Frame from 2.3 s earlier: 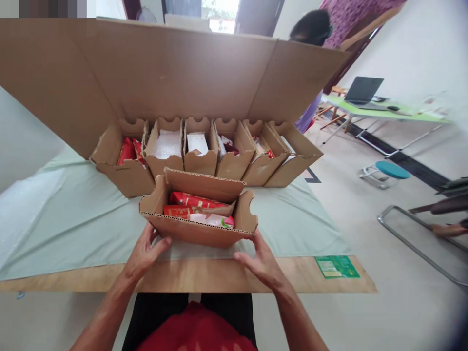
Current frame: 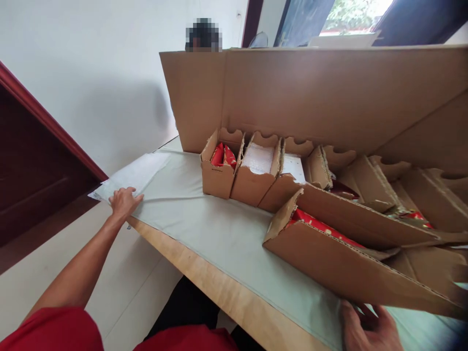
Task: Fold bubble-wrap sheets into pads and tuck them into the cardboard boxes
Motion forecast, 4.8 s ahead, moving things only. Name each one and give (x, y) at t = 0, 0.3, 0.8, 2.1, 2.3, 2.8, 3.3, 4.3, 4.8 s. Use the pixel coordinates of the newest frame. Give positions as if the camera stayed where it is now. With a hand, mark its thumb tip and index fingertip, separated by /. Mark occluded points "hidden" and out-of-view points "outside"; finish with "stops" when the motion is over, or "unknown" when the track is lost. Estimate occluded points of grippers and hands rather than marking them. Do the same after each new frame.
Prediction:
clear bubble-wrap sheet: (139, 176) (137, 175) (184, 213) (207, 224) (212, 243) (318, 335) (314, 331) (318, 345) (318, 346)
left hand: (141, 194)/(138, 192) (135, 192)/(136, 194) (211, 248)/(212, 251) (196, 248)/(195, 246) (216, 260)/(214, 266) (235, 283)/(238, 267) (229, 292)/(238, 272) (233, 290)/(238, 273) (247, 294)/(249, 278)

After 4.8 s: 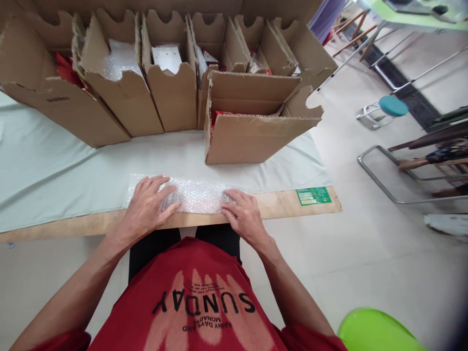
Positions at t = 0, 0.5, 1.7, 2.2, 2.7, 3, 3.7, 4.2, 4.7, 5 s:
clear bubble-wrap sheet: (186, 195) (185, 198) (192, 199) (187, 197) (192, 197) (191, 198) (191, 199) (199, 195) stops
left hand: (177, 202)/(177, 191) (199, 213)/(201, 207) (144, 174)/(145, 176) (178, 196)/(181, 180) (172, 202)/(168, 179) (166, 196)/(162, 178) (144, 227)/(149, 211) (144, 191)/(139, 197) (148, 186)/(138, 180) (143, 192)/(138, 196)
right hand: (224, 208)/(220, 208) (228, 209)/(224, 211) (249, 164)/(252, 160) (209, 196)/(205, 182) (230, 196)/(235, 178) (229, 192)/(232, 177) (245, 225)/(235, 223) (251, 207)/(253, 200) (248, 197)/(256, 186) (241, 194)/(242, 192)

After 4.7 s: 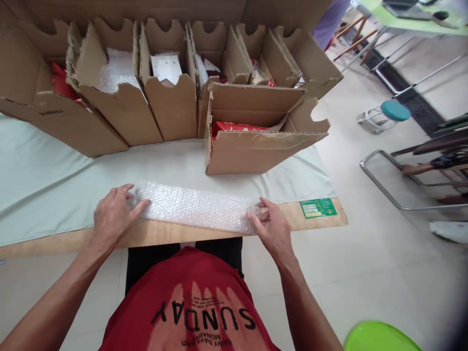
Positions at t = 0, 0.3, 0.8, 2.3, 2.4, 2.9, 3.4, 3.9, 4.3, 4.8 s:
clear bubble-wrap sheet: (196, 207) (195, 209) (190, 216) (174, 187) (174, 188) (171, 188) (167, 192) (165, 190) (163, 191) (161, 195)
left hand: (144, 199)/(134, 191) (140, 205)/(135, 209) (161, 163)/(160, 149) (161, 211)/(159, 194) (161, 211)/(159, 195) (161, 217)/(159, 200) (159, 224)/(164, 224) (154, 210)/(155, 204) (159, 209)/(158, 199) (152, 195)/(148, 186)
right hand: (249, 210)/(257, 198) (242, 206)/(243, 203) (214, 251)/(215, 223) (185, 205)/(177, 192) (181, 208)/(174, 196) (179, 225)/(169, 206) (177, 220)/(171, 202) (181, 200)/(178, 190) (177, 210)/(170, 203) (172, 207)/(166, 193)

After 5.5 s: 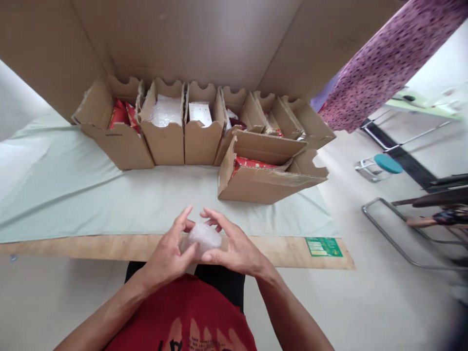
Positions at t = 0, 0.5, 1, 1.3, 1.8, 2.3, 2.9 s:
open cardboard box with red and pink snack packets: (268, 168) (268, 168) (268, 168) (268, 168) (268, 168) (272, 170) (231, 168)
clear bubble-wrap sheet: (203, 241) (351, 146) (270, 162) (250, 170) (240, 179) hidden hidden
left hand: (194, 239)/(190, 204) (243, 184)/(258, 160) (236, 195)/(251, 195) (237, 196)/(251, 195) (240, 194)/(254, 193) (242, 183)/(229, 157) (203, 195)/(193, 186)
right hand: (200, 252)/(200, 214) (343, 149)/(356, 143) (275, 159)/(274, 155) (252, 165)/(246, 165) (250, 173)/(245, 178) (299, 192)/(302, 180) (264, 202)/(262, 196)

